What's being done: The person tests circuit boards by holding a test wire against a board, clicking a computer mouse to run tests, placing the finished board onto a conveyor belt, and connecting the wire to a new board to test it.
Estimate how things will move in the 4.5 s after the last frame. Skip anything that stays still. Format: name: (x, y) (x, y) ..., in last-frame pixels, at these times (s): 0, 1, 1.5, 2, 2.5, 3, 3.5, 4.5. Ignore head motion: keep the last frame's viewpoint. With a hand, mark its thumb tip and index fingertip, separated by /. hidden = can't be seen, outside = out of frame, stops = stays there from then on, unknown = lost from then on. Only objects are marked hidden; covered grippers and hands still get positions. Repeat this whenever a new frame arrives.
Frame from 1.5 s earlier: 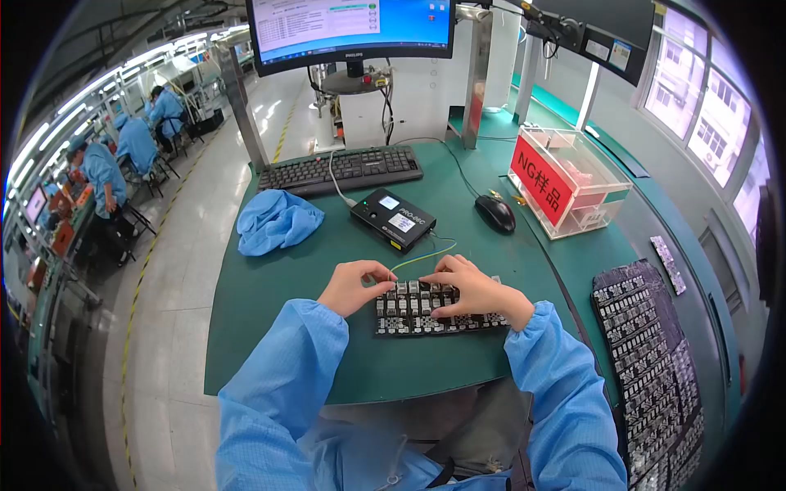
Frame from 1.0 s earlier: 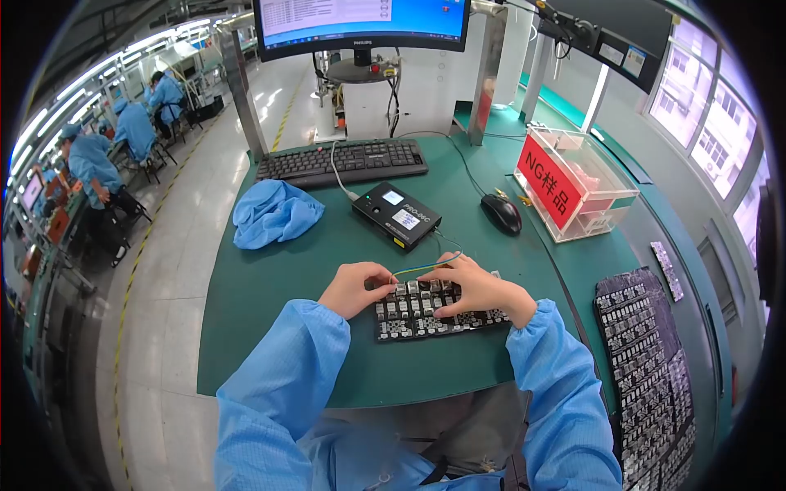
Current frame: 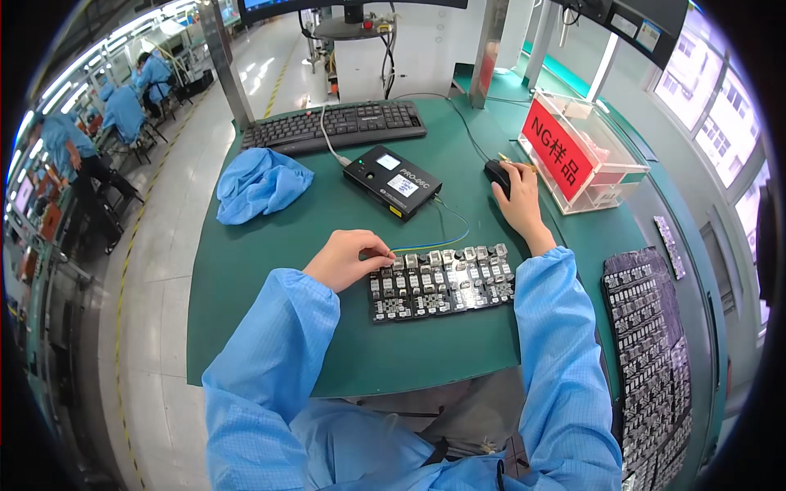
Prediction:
left hand: (388, 261)/(387, 256) (393, 269)/(384, 261) (393, 268)/(383, 263) (392, 269)/(363, 218) (395, 267)/(352, 211) (397, 267)/(354, 211) unknown
right hand: (498, 185)/(505, 163) (508, 167)/(513, 161) (498, 177)/(505, 161) (495, 186)/(498, 166) (498, 188)/(506, 162) stops

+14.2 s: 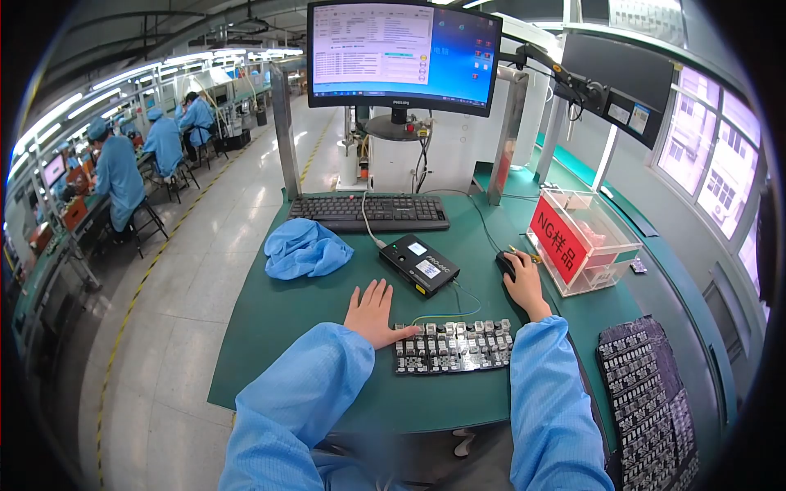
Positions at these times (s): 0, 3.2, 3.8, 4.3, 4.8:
thin yellow-green test wire: hidden (462, 315) (461, 310) (485, 306) (487, 313)

